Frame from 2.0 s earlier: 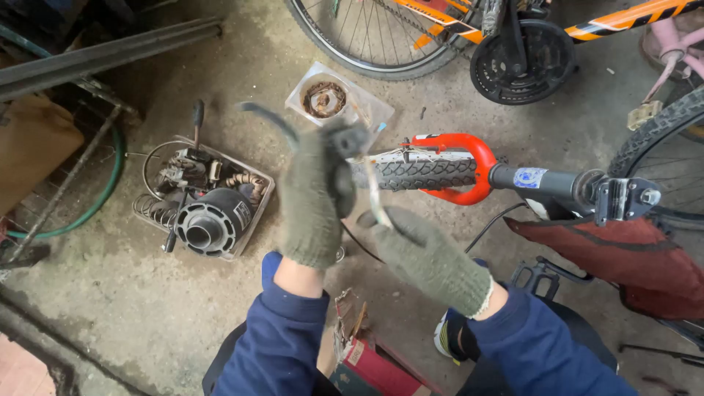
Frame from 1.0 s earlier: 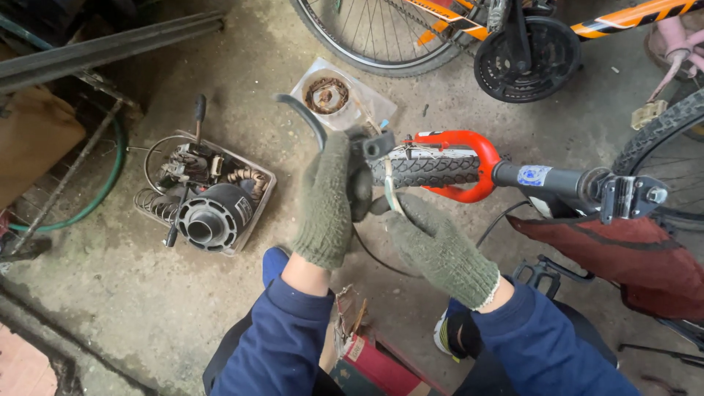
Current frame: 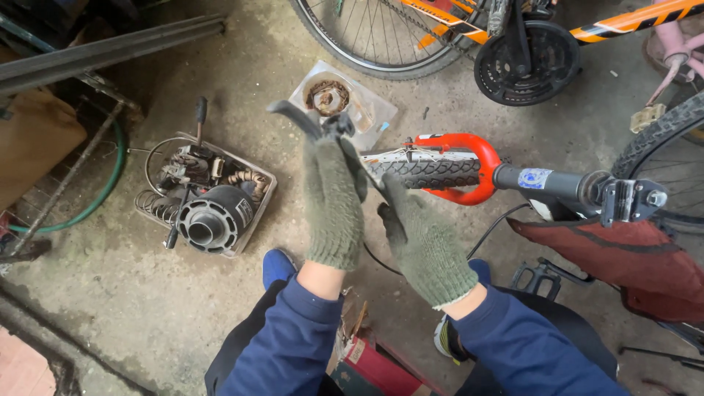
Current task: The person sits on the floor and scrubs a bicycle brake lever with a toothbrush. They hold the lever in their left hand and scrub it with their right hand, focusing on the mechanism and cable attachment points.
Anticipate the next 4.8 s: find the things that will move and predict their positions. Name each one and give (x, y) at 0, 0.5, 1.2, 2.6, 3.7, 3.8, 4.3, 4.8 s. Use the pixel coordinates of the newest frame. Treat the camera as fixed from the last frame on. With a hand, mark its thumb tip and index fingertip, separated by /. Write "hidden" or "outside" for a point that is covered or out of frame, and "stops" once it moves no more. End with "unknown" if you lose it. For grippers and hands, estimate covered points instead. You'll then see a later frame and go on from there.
dark grey bicycle brake lever with cable: (330, 130) (333, 134) (338, 145) stops
white and green toothbrush: (371, 176) (367, 170) (383, 155) (384, 160) (386, 152) (373, 160) (381, 154) (380, 151)
left hand: (329, 144)/(331, 114) (315, 140)/(339, 117) (311, 136)/(344, 116) (330, 137)/(350, 137) (316, 137)/(353, 118) (314, 139)/(351, 120) (313, 139)/(353, 121) (312, 145)/(350, 126)
right hand: (383, 214)/(377, 195) (385, 205)/(385, 168) (394, 198)/(397, 169) (381, 211)/(392, 183) (392, 202)/(399, 176) (379, 209)/(385, 184) (391, 201)/(393, 176) (387, 207)/(392, 178)

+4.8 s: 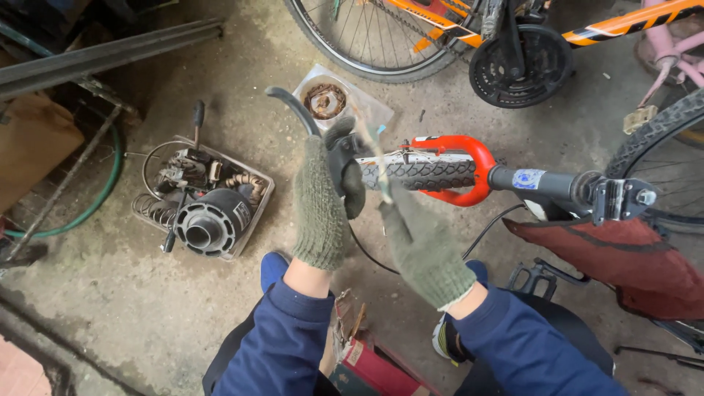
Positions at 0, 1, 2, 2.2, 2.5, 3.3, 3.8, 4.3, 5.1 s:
dark grey bicycle brake lever with cable: (339, 152) (340, 156) (344, 151) (341, 150) (347, 146) (344, 146) (319, 145) (339, 145) (310, 138)
white and green toothbrush: (378, 157) (377, 161) (412, 148) (399, 154) (396, 156) (393, 158) (378, 168) (382, 177) (347, 197)
left hand: (311, 152)/(349, 133) (327, 155)/(342, 160) (313, 143)/(355, 124) (310, 139)/(354, 125) (332, 127)/(364, 138) (333, 123)/(371, 137) (297, 140)/(341, 125) (334, 134)/(341, 120) (286, 132)/(303, 117)
right hand: (386, 212)/(390, 184) (383, 206)/(387, 186) (411, 198)/(410, 171) (400, 208)/(397, 185) (393, 206)/(400, 189) (398, 211)/(392, 187) (379, 219)/(386, 198) (382, 217)/(387, 202) (380, 236)/(367, 215)

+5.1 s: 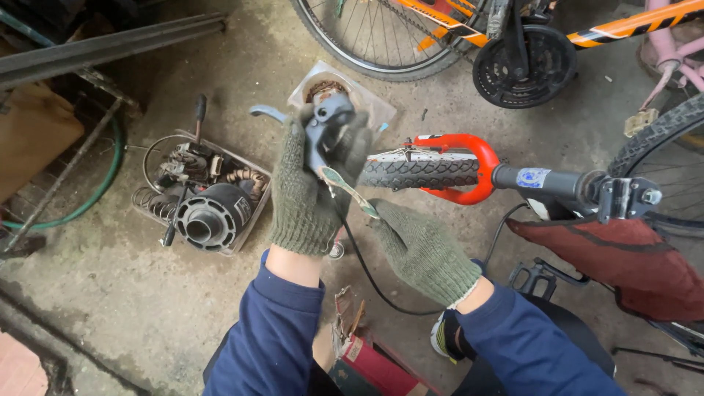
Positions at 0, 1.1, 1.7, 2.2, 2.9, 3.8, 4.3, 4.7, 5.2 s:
dark grey bicycle brake lever with cable: (316, 130) (318, 137) (318, 132) (316, 125) (281, 149) (339, 246) (351, 269) (298, 235) (307, 219)
white and green toothbrush: (351, 191) (355, 194) (357, 195) (361, 197) (412, 238) (475, 208) (476, 200) (501, 170) (486, 236)
left hand: (291, 123)/(309, 108) (277, 132)/(298, 114) (292, 121)/(310, 114) (287, 112)/(304, 101) (304, 133)/(297, 118) (339, 263)/(330, 208) (361, 299)/(351, 223) (323, 244)/(338, 238) (329, 226)/(339, 202)
right hand: (382, 232)/(371, 210) (374, 223)/(382, 203) (379, 236)/(382, 209) (384, 239)/(388, 208) (412, 268)/(423, 256) (481, 244)/(483, 223) (470, 236)/(473, 215) (467, 205)/(473, 193) (455, 296)/(483, 258)

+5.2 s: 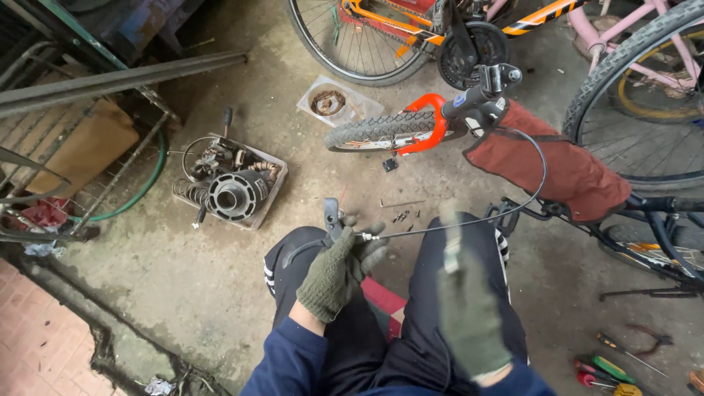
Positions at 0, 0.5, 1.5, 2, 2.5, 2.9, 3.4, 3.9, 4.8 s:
dark grey bicycle brake lever with cable: (333, 229) (313, 241) (317, 267) (336, 287) (328, 294) (334, 295) (332, 298) (315, 295) (309, 295)
white and green toothbrush: (451, 240) (384, 262) (422, 291) (439, 327) (515, 310) (451, 332) (493, 329) (516, 312) (513, 301)
left hand: (347, 231)/(353, 221) (329, 241)/(335, 225) (330, 268)/(335, 249) (346, 297)/(352, 277) (346, 298)/(346, 280) (352, 299)/(351, 281) (349, 303)/(350, 285) (321, 301)/(328, 287) (307, 301)/(324, 296)
right hand: (437, 285)/(453, 258) (395, 304)/(393, 282) (443, 339)/(444, 319) (454, 378)/(453, 353) (521, 361)/(520, 343) (472, 388)/(473, 354) (519, 378)/(519, 347) (538, 358)/(537, 334) (538, 331)/(530, 312)

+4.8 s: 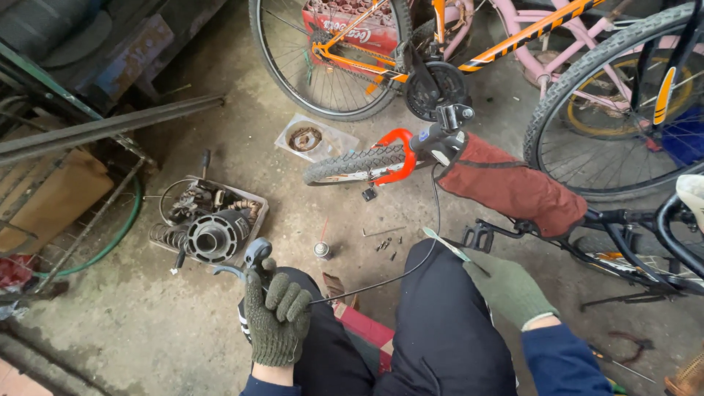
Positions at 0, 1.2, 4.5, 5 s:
dark grey bicycle brake lever with cable: (252, 265) (277, 269) (300, 268) (307, 267)
left hand: (250, 272)/(267, 264) (285, 267)/(306, 268) (309, 266)/(329, 259) (316, 268)/(334, 255)

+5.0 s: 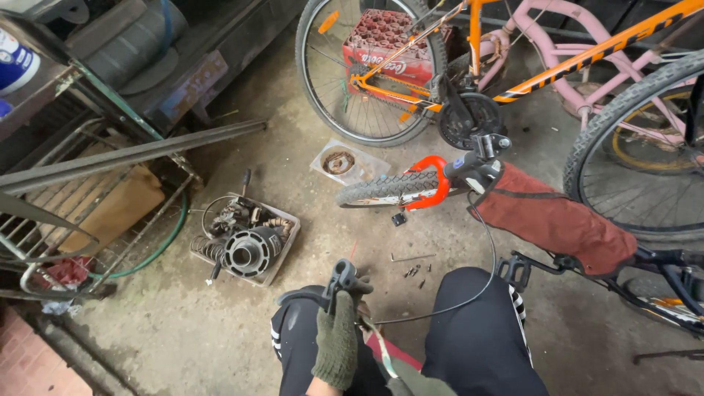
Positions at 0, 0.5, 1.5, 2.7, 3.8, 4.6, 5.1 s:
dark grey bicycle brake lever with cable: (333, 290) (328, 295) (334, 290) (375, 313) (379, 315) stops
white and green toothbrush: hidden (398, 345) (408, 315) (400, 306) (410, 305) (401, 316) (392, 325)
left hand: (342, 292)/(360, 280) (343, 299)/(354, 285) (348, 295)/(357, 285) (379, 326)/(382, 302) (377, 331)/(384, 304) (380, 338)/(384, 303) (374, 336)/(384, 308)

